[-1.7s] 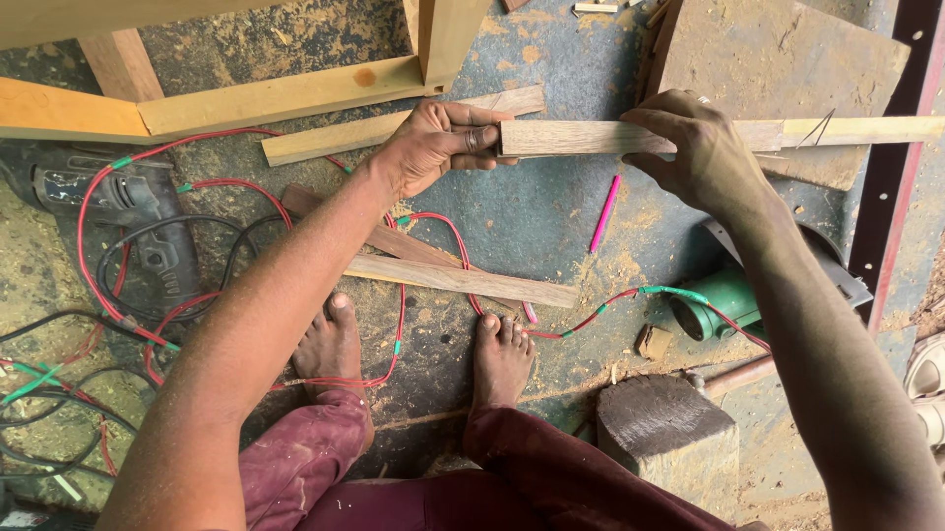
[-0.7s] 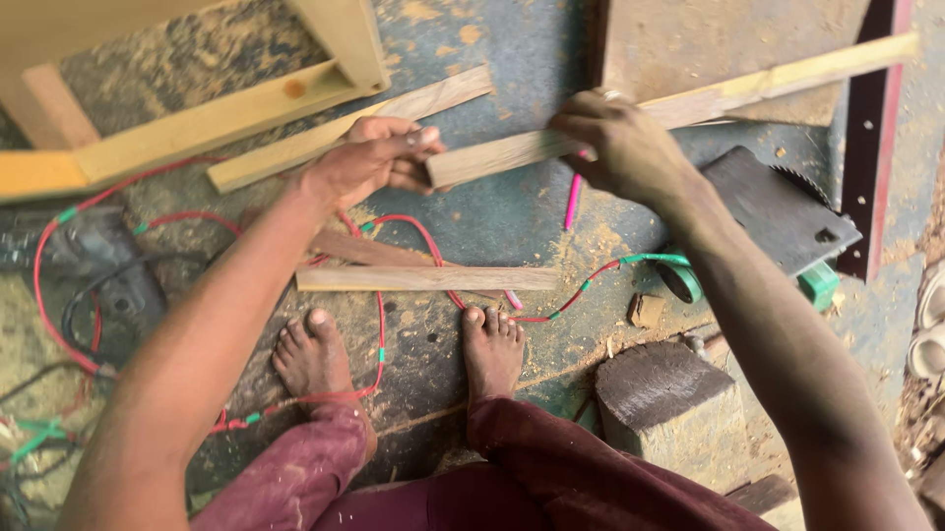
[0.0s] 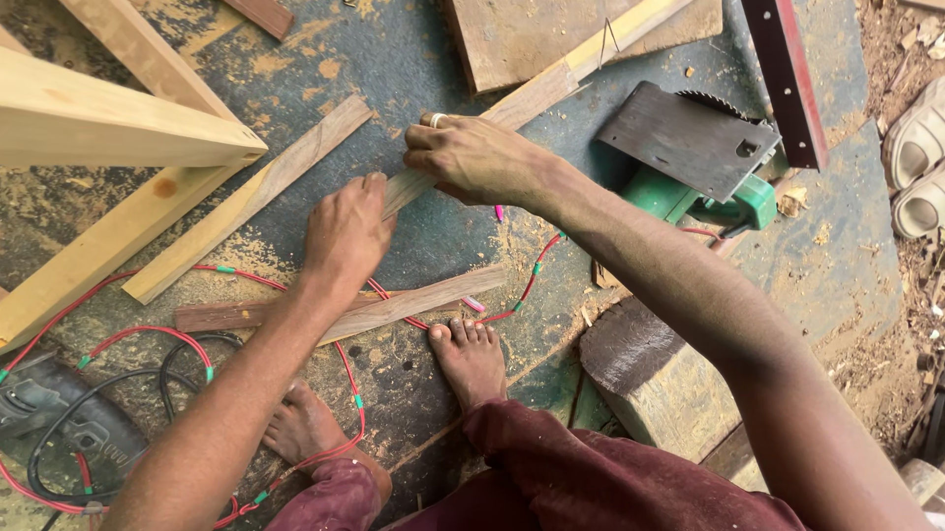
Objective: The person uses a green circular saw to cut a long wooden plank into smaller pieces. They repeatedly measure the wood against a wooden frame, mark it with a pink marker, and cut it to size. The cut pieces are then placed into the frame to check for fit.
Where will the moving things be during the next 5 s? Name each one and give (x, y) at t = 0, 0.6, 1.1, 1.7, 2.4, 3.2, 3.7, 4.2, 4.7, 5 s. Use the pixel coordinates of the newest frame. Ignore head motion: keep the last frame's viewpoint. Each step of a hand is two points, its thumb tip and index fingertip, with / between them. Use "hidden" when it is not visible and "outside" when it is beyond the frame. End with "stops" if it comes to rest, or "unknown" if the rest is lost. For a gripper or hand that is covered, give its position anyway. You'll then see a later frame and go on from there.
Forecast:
long yellow-edged wooden plank: (591, 56) (579, 57) (536, 64) (550, 45) (536, 45) (539, 26) (540, 49) (547, 32) (567, 28) (568, 30)
short pale brown wooden slat: (465, 143) (451, 152) (412, 151) (432, 148) (420, 145) (416, 139) (419, 134) (424, 131) (422, 143) (421, 141)
left hand: (394, 218)/(375, 186) (380, 222)/(365, 199) (342, 232)/(320, 204) (374, 237)/(352, 214) (359, 228)/(335, 206) (349, 226)/(326, 190) (345, 221)/(319, 202) (344, 217)/(321, 187) (304, 263)/(265, 214) (313, 248)/(284, 215)
right hand: (432, 182)/(421, 167) (426, 180)/(402, 162) (558, 63)/(561, 51) (497, 200)/(493, 192) (521, 122)/(529, 117) (521, 112)/(510, 56) (520, 85)/(495, 53) (480, 121)/(452, 90) (487, 117)/(461, 91) (489, 119)/(462, 89)

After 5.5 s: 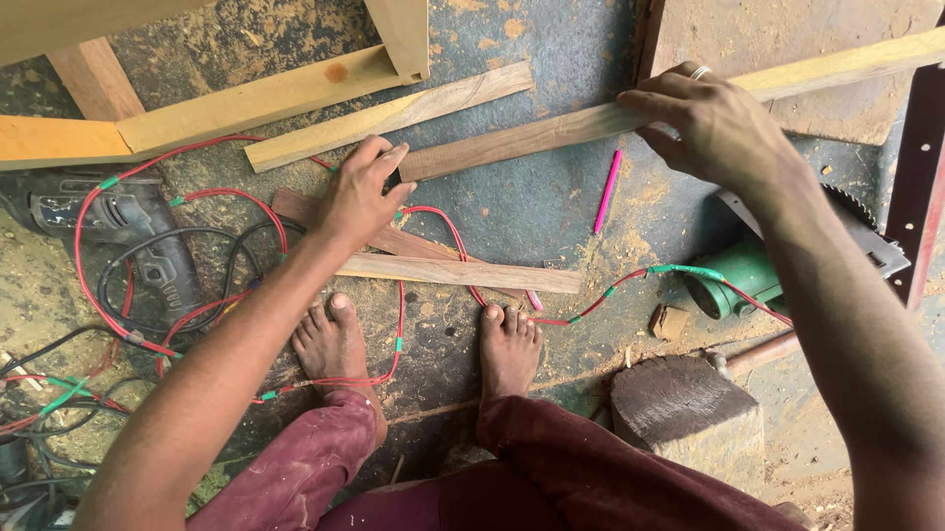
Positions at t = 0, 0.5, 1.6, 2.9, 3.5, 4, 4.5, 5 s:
long yellow-edged wooden plank: (760, 86) (783, 130) (717, 164) (680, 164) (659, 162) (658, 163) (655, 163) (709, 135)
short pale brown wooden slat: (561, 130) (577, 166) (548, 182) (574, 175) (577, 169) (573, 169) (573, 171) (531, 191)
left hand: (411, 188)/(404, 152) (399, 193)/(395, 195) (411, 214)/(402, 180) (413, 229)/(413, 188) (422, 214)/(429, 173) (420, 211)/(425, 171) (420, 211)/(423, 171) (506, 244)/(482, 157)
right hand: (637, 132)/(622, 102) (640, 177)/(625, 141) (611, 195)/(605, 161) (660, 187)/(636, 146) (677, 182)/(666, 137) (671, 186)/(658, 140) (669, 185)/(660, 139) (587, 188)/(563, 165)

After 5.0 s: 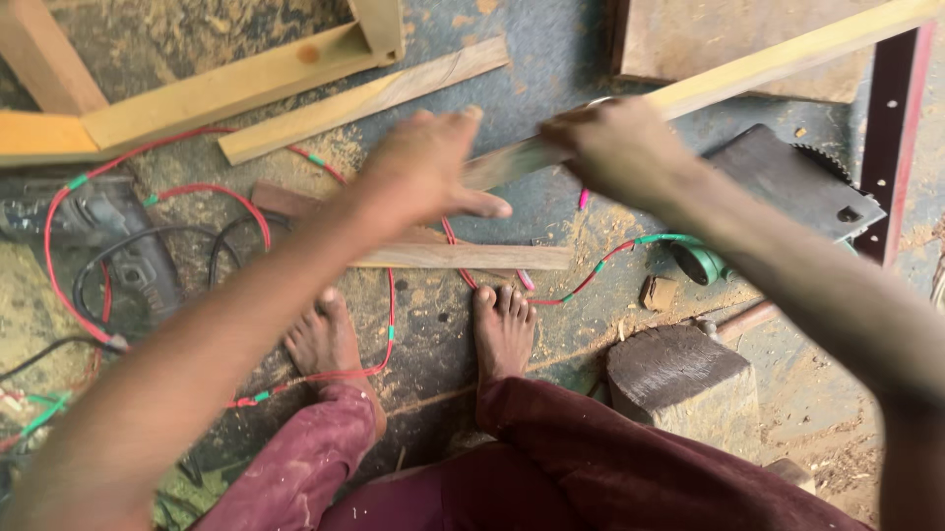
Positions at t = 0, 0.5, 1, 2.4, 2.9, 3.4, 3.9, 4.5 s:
long yellow-edged wooden plank: (694, 91) (605, 106) (587, 106) (575, 116) (575, 119) (590, 125) (581, 105) (636, 133)
short pale brown wooden slat: (517, 159) (487, 156) (483, 143) (499, 128) (510, 128) (566, 48) (580, 61) (580, 61)
pink marker: (583, 196) (583, 196) (583, 196) (588, 127) (553, 200) (540, 212) stops
left hand: (494, 215)/(464, 127) (481, 167)/(460, 139) (480, 163)/(447, 141) (462, 167)/(437, 139) (477, 169)/(440, 143) (488, 125)/(440, 36) (489, 168)/(471, 140) (473, 155)/(458, 133)
right hand: (573, 155)/(548, 132) (517, 144)/(499, 132) (608, 143)/(621, 149) (594, 151)/(601, 137) (561, 206)/(571, 182) (607, 122)/(590, 129) (728, 203)/(718, 189) (839, 242)/(813, 239)

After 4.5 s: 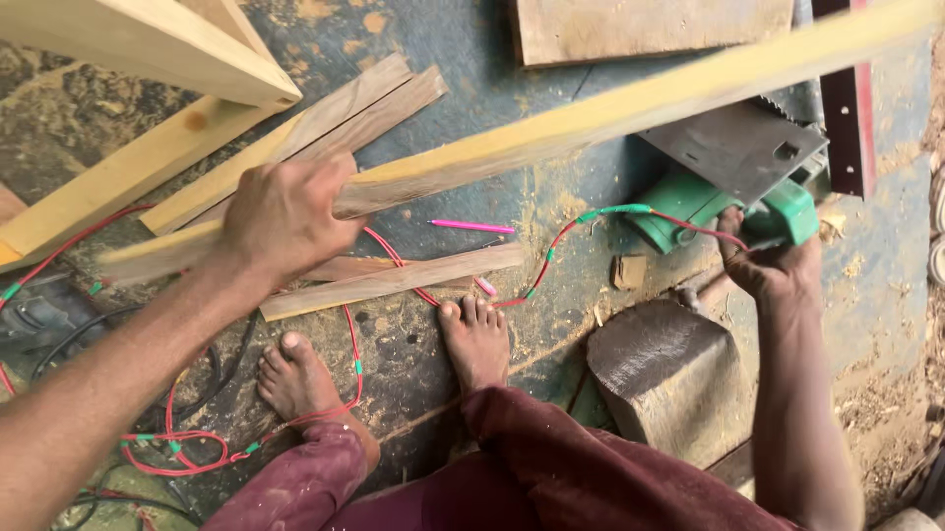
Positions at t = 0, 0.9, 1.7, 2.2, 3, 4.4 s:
long yellow-edged wooden plank: (524, 140) (325, 154) (368, 160) (372, 162) (370, 144) (370, 147)
green circular saw: (735, 177) (686, 193) (527, 218) (535, 207) (536, 185) (535, 151)
left hand: (364, 198)/(342, 180) (305, 194)/(282, 166) (342, 180)/(327, 179) (337, 181)/(332, 171) (344, 172)/(333, 151) (338, 174)/(333, 154)
right hand: (793, 194)/(765, 195) (749, 200)/(737, 184) (603, 267)/(583, 219) (600, 264)/(582, 205) (593, 246)/(580, 207) (576, 214)/(559, 180)

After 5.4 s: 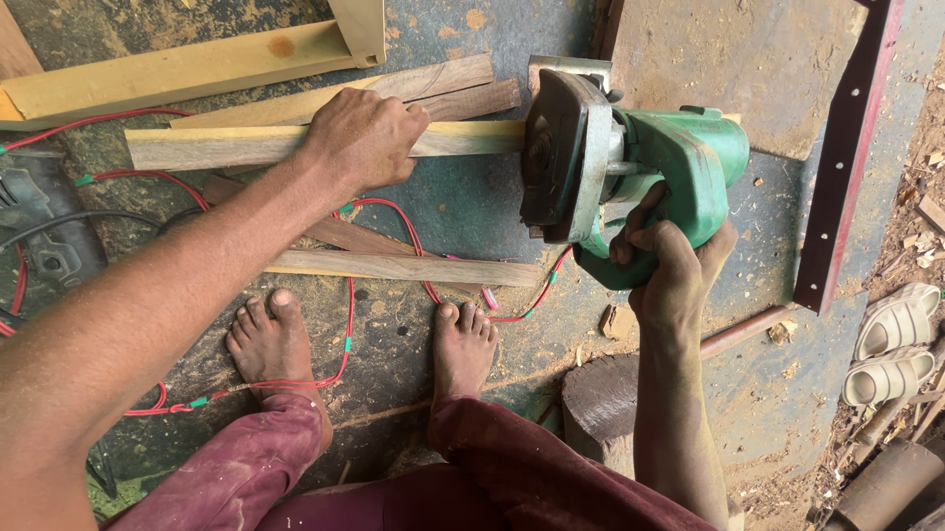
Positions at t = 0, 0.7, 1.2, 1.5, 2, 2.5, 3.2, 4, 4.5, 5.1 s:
long yellow-edged wooden plank: (428, 139) (288, 153) (334, 143) (342, 140) (324, 130) (330, 117) (360, 157) (494, 145) (603, 126) outside
short pale brown wooden slat: (443, 106) (443, 106) (443, 106) (443, 106) (443, 106) (393, 141) (397, 171) (582, 160) (638, 100) hidden
yellow and grey wooden slat: (332, 99) (332, 99) (332, 99) (332, 99) (332, 99) (327, 115) (358, 146) (505, 127) (597, 83) hidden
light wooden slat: (402, 267) (402, 267) (402, 267) (402, 267) (402, 267) (402, 267) (400, 284) (915, 159) (651, 197) hidden
dark reddish wooden slat: (351, 237) (351, 237) (351, 237) (351, 237) (351, 237) (351, 237) (355, 244) (862, 148) outside hidden
green circular saw: (632, 170) (770, 223) (731, 252) (730, 270) (734, 267) (727, 274) stops
left hand: (397, 151)/(398, 134) (373, 159)/(350, 129) (400, 162)/(377, 124) (388, 152)/(391, 102) (381, 135)/(381, 65) (379, 144)/(390, 77) (395, 176)/(401, 148) (538, 214)/(542, 161) (717, 296)/(685, 228) unknown
right hand: (649, 233)/(642, 203) (822, 293)/(810, 276) (764, 320)/(758, 321) (761, 304)/(755, 308) (751, 297)/(732, 305) (749, 355)/(745, 353) (476, 303)/(484, 263) (736, 377)/(754, 356) (528, 338)/(620, 260) unknown

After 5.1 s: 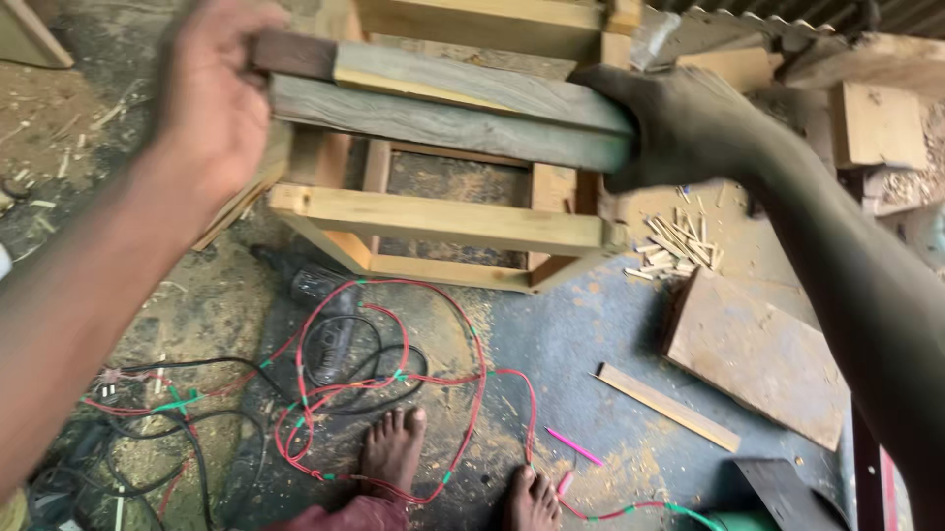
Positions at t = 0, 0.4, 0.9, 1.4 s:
long yellow-edged wooden plank: (450, 125) (440, 86) (405, 88) (440, 76)
short pale brown wooden slat: (450, 133) (466, 95) (426, 105) (453, 89)
yellow and grey wooden slat: (450, 145) (434, 119) stops
light wooden slat: (480, 86) (435, 48) (391, 32) (444, 47)
dark reddish wooden slat: (317, 56) (292, 29) (366, 53) (446, 23)
left hand: (243, 5)/(261, 9) outside (237, 10)/(277, 56) (225, 12)/outside
right hand: (614, 186)/(584, 84) (524, 118)/(496, 39) (474, 74)/(481, 24) outside

